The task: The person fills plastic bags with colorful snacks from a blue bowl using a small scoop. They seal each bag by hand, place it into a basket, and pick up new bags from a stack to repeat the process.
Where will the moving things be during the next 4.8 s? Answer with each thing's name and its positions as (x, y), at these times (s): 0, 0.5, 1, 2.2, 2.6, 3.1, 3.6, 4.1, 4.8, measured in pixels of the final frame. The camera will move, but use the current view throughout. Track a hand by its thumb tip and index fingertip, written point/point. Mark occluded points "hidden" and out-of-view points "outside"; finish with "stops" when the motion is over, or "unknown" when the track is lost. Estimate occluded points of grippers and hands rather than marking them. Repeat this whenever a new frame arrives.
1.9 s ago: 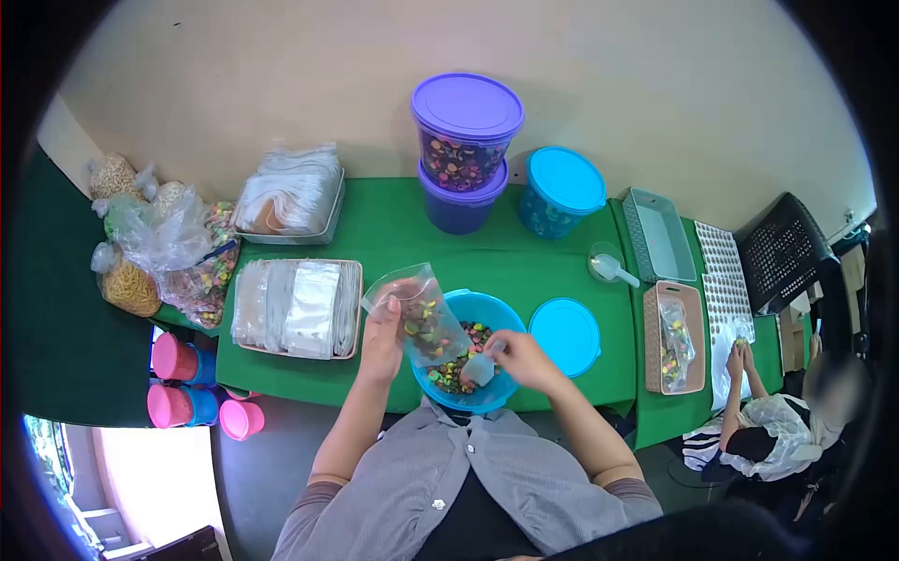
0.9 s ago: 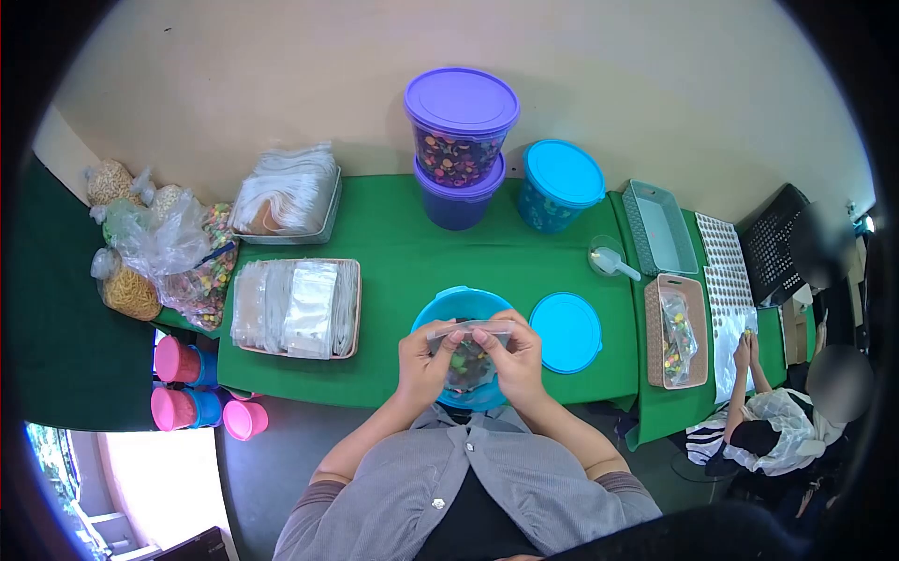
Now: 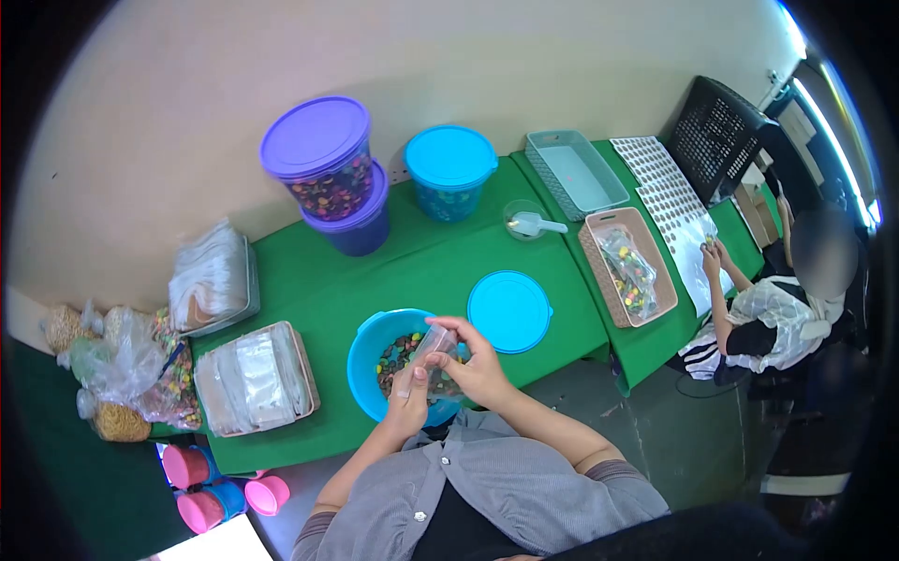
small translucent plastic scoop: hidden (431, 372) (431, 372) (431, 372) (431, 372) (431, 372) (419, 389) (397, 340) (417, 377)
clear zip bag: (437, 360) (616, 237) (622, 250) hidden hidden hidden hidden hidden hidden
clear zip bag: hidden hidden (260, 366) (355, 369) (346, 387) (356, 407) (288, 410) (318, 377) (325, 376)
left hand: (421, 365)/(441, 346) (396, 318)/(386, 283) (278, 387)/(256, 374) (368, 387)/(342, 361) (396, 405)/(379, 359) (382, 415)/(346, 393) (316, 410)/(275, 390) (333, 368)/(311, 362) (344, 367)/(324, 361)
right hand: (427, 361)/(429, 322) (621, 251)/(622, 243) (608, 239)/(617, 229) (383, 386)/(370, 351) (395, 391)/(390, 381) (379, 426)/(351, 369) (381, 382)/(366, 345) (412, 349)/(414, 345) (412, 372)/(423, 375)

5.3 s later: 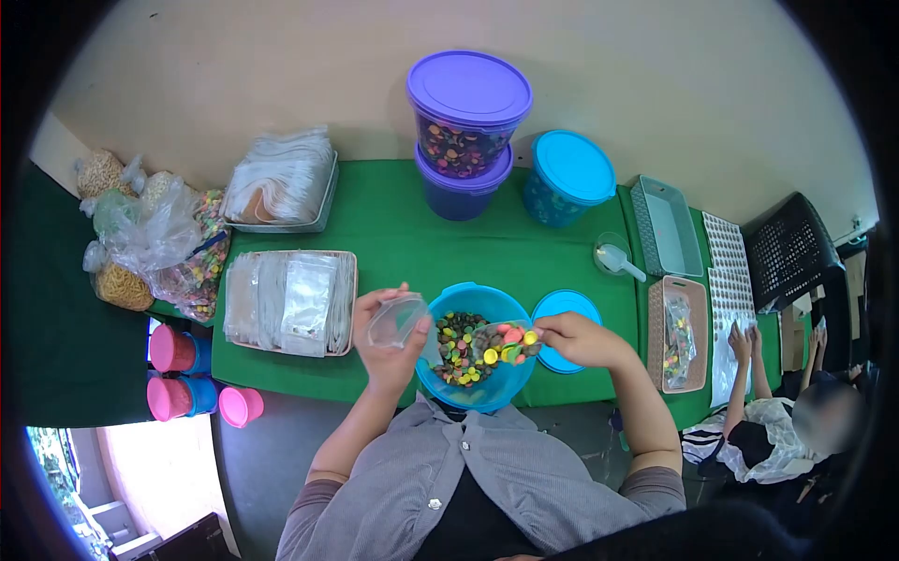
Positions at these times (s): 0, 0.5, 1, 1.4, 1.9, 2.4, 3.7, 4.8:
small translucent plastic scoop: (511, 341) (538, 343) (513, 348) (503, 334) (516, 333) (523, 325) (467, 365) (523, 353)
clear zip bag: (402, 325) (474, 347) (474, 348) (477, 344) (481, 349) (464, 341) (447, 331) (490, 358)
left hand: (427, 323)/(387, 294) (493, 366)/(492, 324) (493, 367)/(493, 328) (493, 362)/(484, 319) (492, 357)/(488, 317) (490, 327)/(464, 306) (467, 331)/(447, 300) (503, 371)/(490, 320)
right hand: (538, 336)/(537, 344) (565, 340)/(570, 345) (533, 351)/(543, 346) (511, 332)/(503, 315) (531, 332)/(521, 313) (545, 323)/(532, 311) (476, 340)/(470, 346) (549, 338)/(545, 328)

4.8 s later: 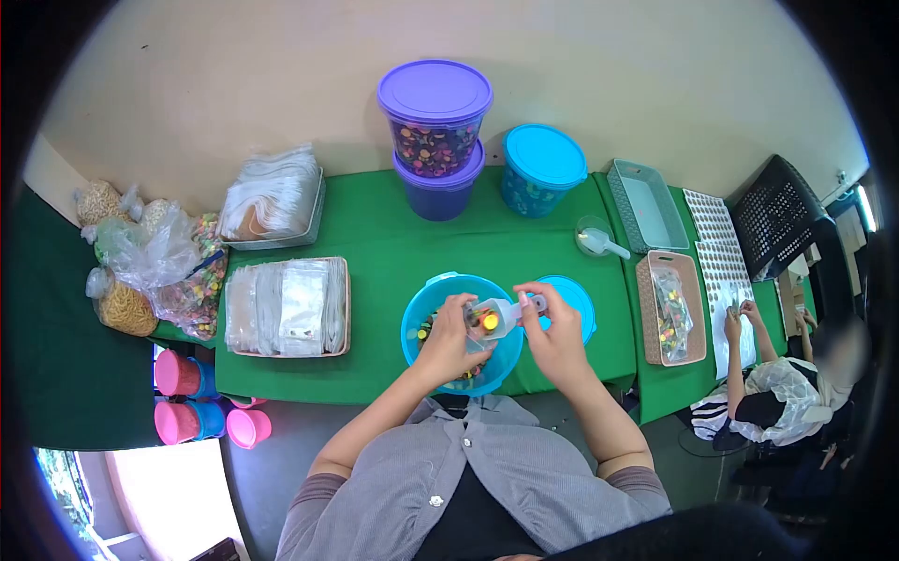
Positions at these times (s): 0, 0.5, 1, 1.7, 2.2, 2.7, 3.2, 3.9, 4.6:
small translucent plastic scoop: (500, 316) (527, 272) hidden hidden (470, 343) stops
clear zip bag: (475, 334) (431, 304) (441, 330) (464, 344) (497, 301) (533, 345) (683, 288) (676, 291) hidden
clear zip bag: hidden hidden hidden hidden hidden hidden hidden (307, 292) (297, 308)
left hand: (491, 348)/(471, 297) (411, 289)/(404, 269) (388, 287)/(414, 258) (456, 316)/(460, 316) (437, 307)/(447, 279) (512, 328)/(527, 325) (510, 292)/(509, 265) (328, 329)/(309, 311) (310, 346)/(302, 331)
right hand: (524, 300)/(520, 293) (578, 267)/(566, 265) (482, 330)/(479, 319) (476, 318)/(473, 320) (515, 312)/(506, 296) (545, 318)/(530, 320) (674, 303)/(681, 285) (585, 230)/(607, 205) (313, 290)/(313, 268)

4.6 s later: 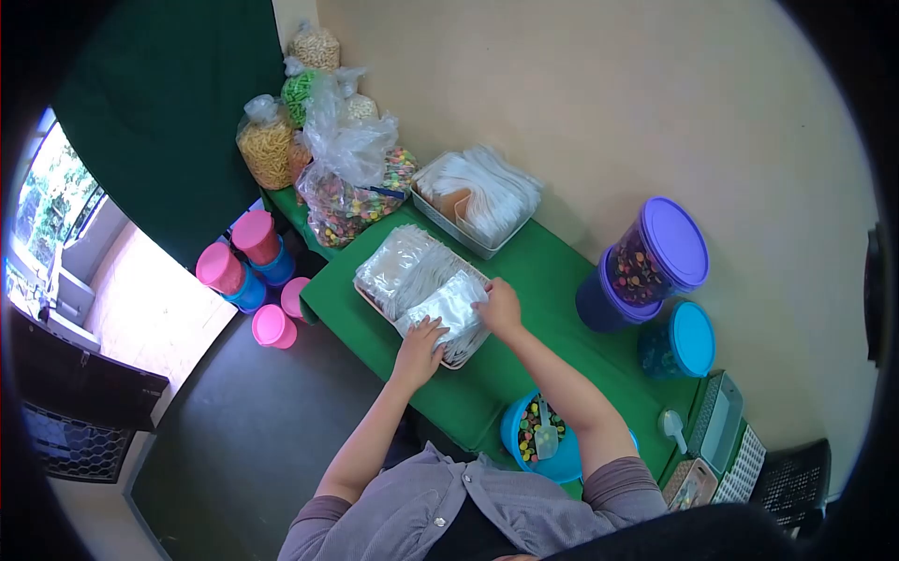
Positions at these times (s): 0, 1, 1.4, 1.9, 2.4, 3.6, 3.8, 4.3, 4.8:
small translucent plastic scoop: (545, 436) (545, 436) (545, 436) (545, 436) (545, 436) (553, 445) (558, 417) (537, 438) (558, 434)
clear zip bag: (452, 307) (542, 342) (620, 427) (616, 425) (599, 428) (547, 380) stops
left hand: (443, 347)/(446, 330) (519, 320)/(511, 318) (607, 416)/(596, 404) (609, 442)/(631, 431) (606, 453)/(613, 419) (563, 389)/(557, 366) stops
right hand: (475, 304)/(489, 288) (576, 329)/(601, 298) (651, 443)/(646, 432) (617, 451)/(624, 450) (613, 449)/(627, 428) (555, 428)/(558, 419) (567, 426)/(571, 419) (542, 438)/(537, 437) (572, 433)/(566, 438)

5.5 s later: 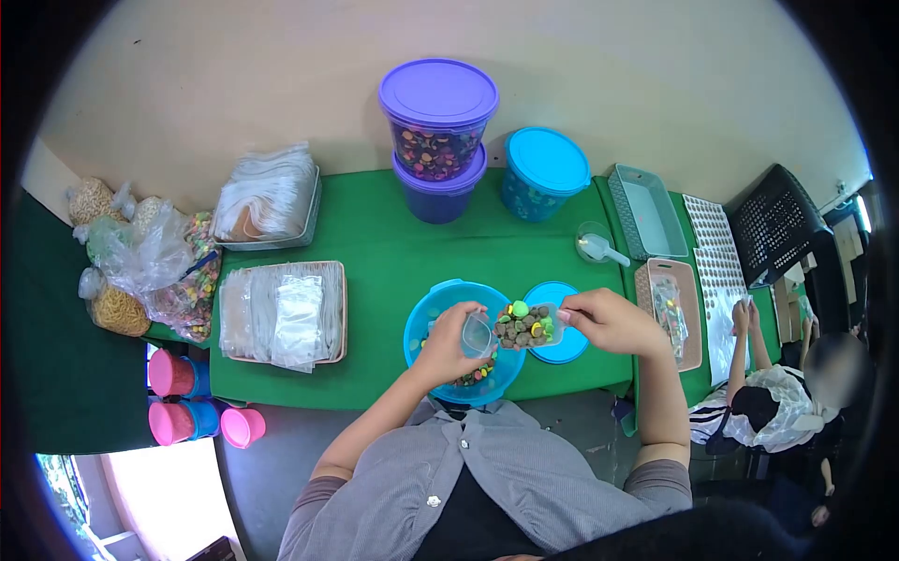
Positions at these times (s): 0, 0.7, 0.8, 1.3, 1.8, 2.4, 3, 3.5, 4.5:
small translucent plastic scoop: (531, 325) (504, 330) (500, 327) (501, 328) (490, 322) (461, 364) (522, 317) (508, 325) (468, 361)
clear zip bag: (475, 337) (470, 334) (471, 332) (477, 332) (464, 324) (432, 316) (470, 337) (480, 342) (437, 330)
left hand: (492, 353)/(481, 309) (488, 357)/(480, 312) (490, 355)/(478, 310) (490, 355)/(485, 314) (479, 334)/(451, 288) (454, 322)/(430, 285) (476, 348)/(477, 306) (487, 355)/(485, 312) (420, 303)/(423, 299)
right hand: (564, 319)/(569, 324) (523, 323)/(524, 307) (517, 334)/(515, 310) (508, 335)/(504, 322) (498, 325)/(489, 320) (476, 345)/(467, 341) (569, 294)/(556, 288) (547, 310)/(541, 297) (477, 330)/(475, 322)

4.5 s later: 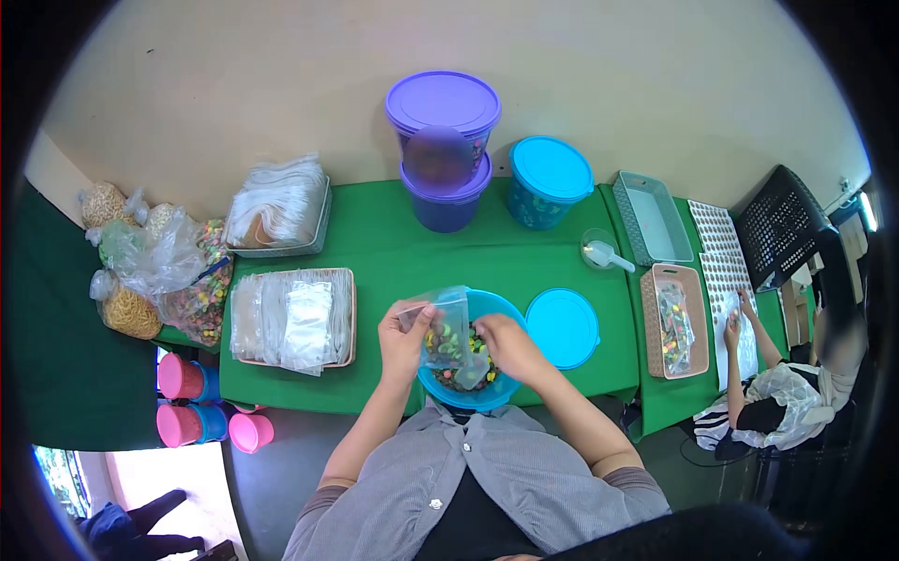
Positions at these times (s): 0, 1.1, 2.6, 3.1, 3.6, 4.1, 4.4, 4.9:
clear zip bag: (440, 328) (636, 311) (678, 317) hidden hidden hidden hidden hidden
clear zip bag: hidden (323, 324) (425, 324) (455, 336) (475, 358) (445, 354) (416, 345) (416, 320)
left hand: (425, 305)/(428, 303) (422, 308)/(438, 308) (395, 324)/(384, 321) (455, 343)/(444, 323) (485, 375)/(499, 334) (475, 370)/(444, 325) (431, 350)/(402, 321) (430, 316)/(408, 308)
right hand: (482, 334)/(480, 326) (662, 293)/(648, 289) (459, 330)/(458, 301) (494, 344)/(502, 314) (485, 362)/(489, 357) (454, 382)/(460, 312) (449, 367)/(452, 308) (486, 357)/(479, 352)

